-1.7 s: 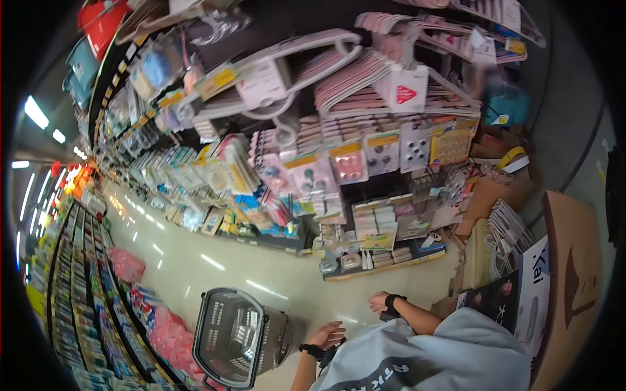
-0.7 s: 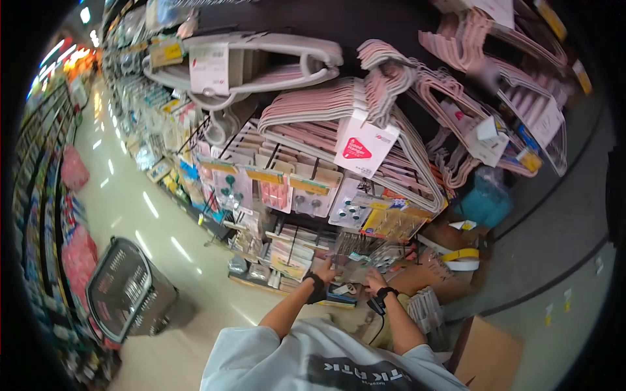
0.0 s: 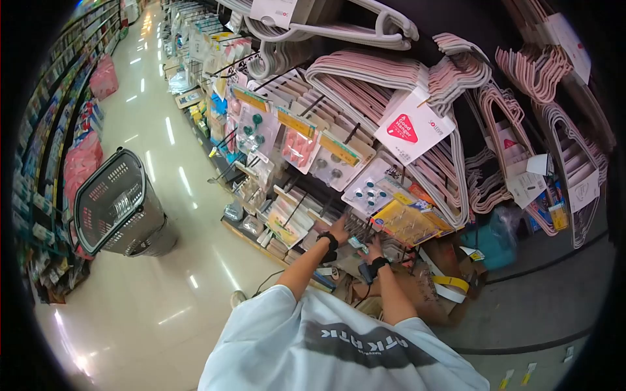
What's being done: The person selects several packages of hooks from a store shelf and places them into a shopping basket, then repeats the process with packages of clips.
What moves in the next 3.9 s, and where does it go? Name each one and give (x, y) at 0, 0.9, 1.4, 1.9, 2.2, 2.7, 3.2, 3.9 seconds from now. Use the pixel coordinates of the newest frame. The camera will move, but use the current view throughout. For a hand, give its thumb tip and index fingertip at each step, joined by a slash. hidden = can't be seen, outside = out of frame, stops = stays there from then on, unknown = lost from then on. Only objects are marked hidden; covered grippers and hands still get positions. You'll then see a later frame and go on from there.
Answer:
pack of metal clips with white header and small logo: (356, 240) (286, 282) (230, 286) (165, 253) (115, 210) (104, 208) hidden hidden
left hand: (348, 232)/(347, 213) (277, 272)/(274, 274) (216, 282)/(214, 288) (148, 255)/(153, 258) (97, 222)/(102, 222) (139, 268)/(147, 270) (214, 286)/(220, 286) (325, 264)/(328, 256)
right hand: (364, 243)/(372, 231) (304, 283)/(309, 278) (248, 294)/(250, 291) (175, 251)/(181, 248) (126, 209)/(129, 202) (210, 259)/(210, 257) (269, 283)/(267, 281) (360, 262)/(369, 256)

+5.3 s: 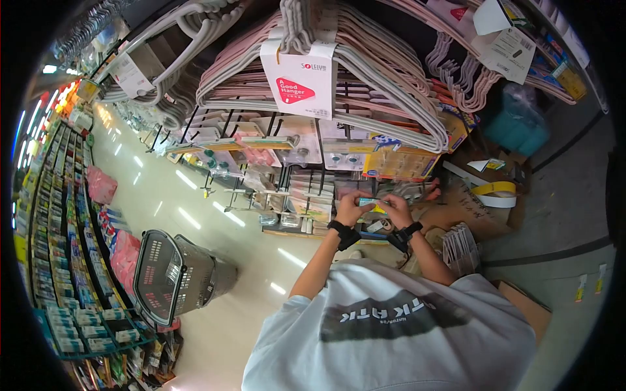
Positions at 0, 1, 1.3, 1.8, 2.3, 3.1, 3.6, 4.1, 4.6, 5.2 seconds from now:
pack of metal clips with pink triangle label: hidden hidden hidden (376, 184) (376, 185) (369, 200) (372, 222) (326, 258) (279, 287) (203, 291)
left hand: (371, 206)/(367, 198) (360, 177)/(349, 169) (356, 177)/(346, 169) (365, 173)/(358, 169) (360, 167)/(356, 165) (360, 196)/(354, 191) (359, 224)/(351, 217) (311, 272)/(304, 268) (262, 302)/(259, 301) (187, 311)/(185, 308)
right hand: (379, 203)/(381, 205) (382, 206)/(382, 202) (381, 203)/(386, 186) (376, 195)/(376, 182) (380, 200)/(378, 196) (380, 201)/(378, 202) (383, 227)/(383, 227) (342, 276)/(343, 271) (297, 294)/(299, 291) (203, 292)/(206, 290)

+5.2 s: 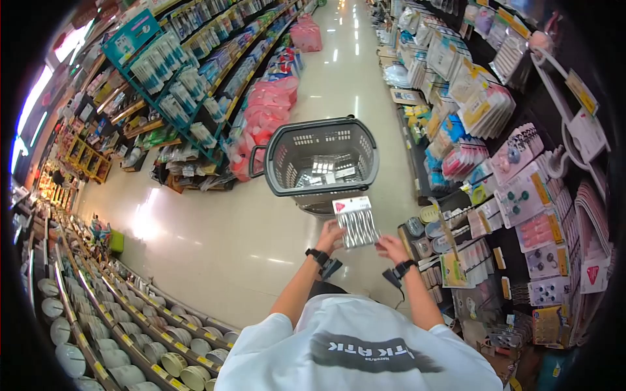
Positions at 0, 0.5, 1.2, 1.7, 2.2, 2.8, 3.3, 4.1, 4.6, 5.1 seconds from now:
pack of metal clips with pink triangle label: (356, 222) (331, 186) (320, 175) (320, 175) hidden hidden hidden hidden hidden hidden
pack of metal clips with pink triangle label: hidden hidden hidden hidden hidden hidden hidden (505, 311) (490, 328) (428, 283)
left hand: (343, 225)/(337, 217) (308, 177)/(313, 180) (348, 231)/(352, 233) (357, 285)/(358, 283) (422, 306)/(423, 306) (513, 305)/(514, 294) (519, 295)/(522, 284) (510, 306)/(520, 294) (491, 323)/(501, 315) (429, 293)/(436, 275)
right hand: (380, 234)/(378, 234) (340, 186)/(343, 183) (415, 299)/(409, 301) (411, 287)/(406, 287) (455, 328)/(453, 324) (507, 324)/(510, 319) (500, 316)/(509, 308) (502, 321)/(498, 316) (486, 336)/(487, 334) (439, 305)/(440, 302)

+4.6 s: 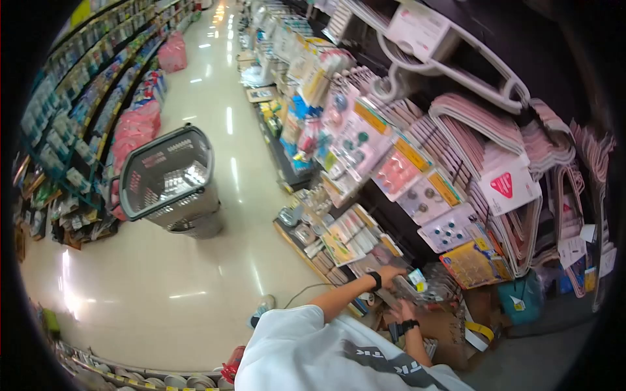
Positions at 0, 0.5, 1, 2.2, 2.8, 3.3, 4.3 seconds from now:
pack of metal clips with pink triangle label: (404, 290) (302, 267) (217, 259) (174, 200) (170, 194) stops
left hand: (393, 286)/(402, 275) (281, 278)/(284, 257) (193, 269)/(189, 258) (133, 198)/(139, 195) (137, 239)/(141, 237) (165, 220)/(165, 199) (182, 240)/(188, 217)
right hand: (399, 300)/(400, 298) (312, 287)/(315, 284) (224, 272)/(225, 270) (168, 193)/(171, 198) (210, 288)/(210, 294) (217, 284)/(217, 287) (100, 301)/(112, 276)

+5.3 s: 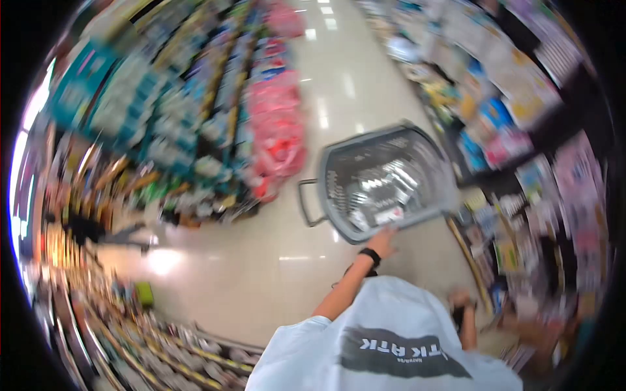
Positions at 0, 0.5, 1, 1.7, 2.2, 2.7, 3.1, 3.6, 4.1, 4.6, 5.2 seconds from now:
pack of metal clips with pink triangle label: (383, 205) (383, 205) (383, 205) (383, 205) (383, 205) (382, 200) (382, 188) (411, 218) (481, 263) (497, 294) (442, 318)
left hand: (394, 249)/(394, 226) (361, 247)/(361, 236) (375, 242)/(368, 233) (386, 239)/(377, 230) (384, 246)/(375, 233) (383, 263)/(376, 253) (373, 253)/(369, 244) (404, 262)/(410, 229) (463, 275)/(463, 267) (486, 301)/(481, 300) (432, 305)/(425, 300)
right hand: (448, 296)/(449, 292) (424, 213)/(422, 213) (405, 187)/(405, 182) (396, 201)/(397, 203) (393, 192)/(394, 193) (391, 186)/(392, 184) (404, 173)/(408, 176) (450, 222)/(449, 227) (501, 257)/(497, 260) (508, 287)/(496, 285) (469, 278)/(465, 263)

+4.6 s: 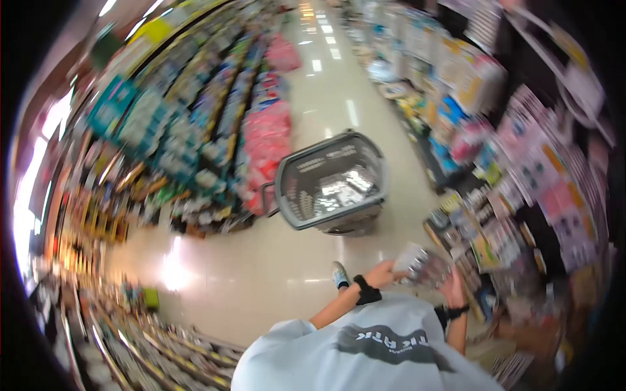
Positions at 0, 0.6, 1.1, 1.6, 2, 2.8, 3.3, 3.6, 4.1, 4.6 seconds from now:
pack of metal clips with pink triangle label: (423, 267) (312, 266) (367, 252) (448, 218) (462, 232) (440, 254) (427, 244) (422, 245) (429, 257) (483, 290)
left hand: (406, 273)/(404, 274) (324, 259)/(324, 257) (357, 248)/(359, 235) (482, 332)/(486, 333) (462, 375)/(469, 376) (494, 369)/(495, 377) (497, 358)/(498, 369) (500, 352)/(500, 365) (503, 353)/(502, 368) (517, 320)/(512, 348)
right hand: (453, 268)/(441, 267) (371, 241)/(370, 228) (380, 259)/(377, 245) (436, 212)/(439, 201) (449, 223)/(453, 208) (415, 268)/(419, 257) (401, 286)/(403, 272) (403, 284)/(404, 268) (416, 280)/(417, 262) (468, 288)/(470, 273)

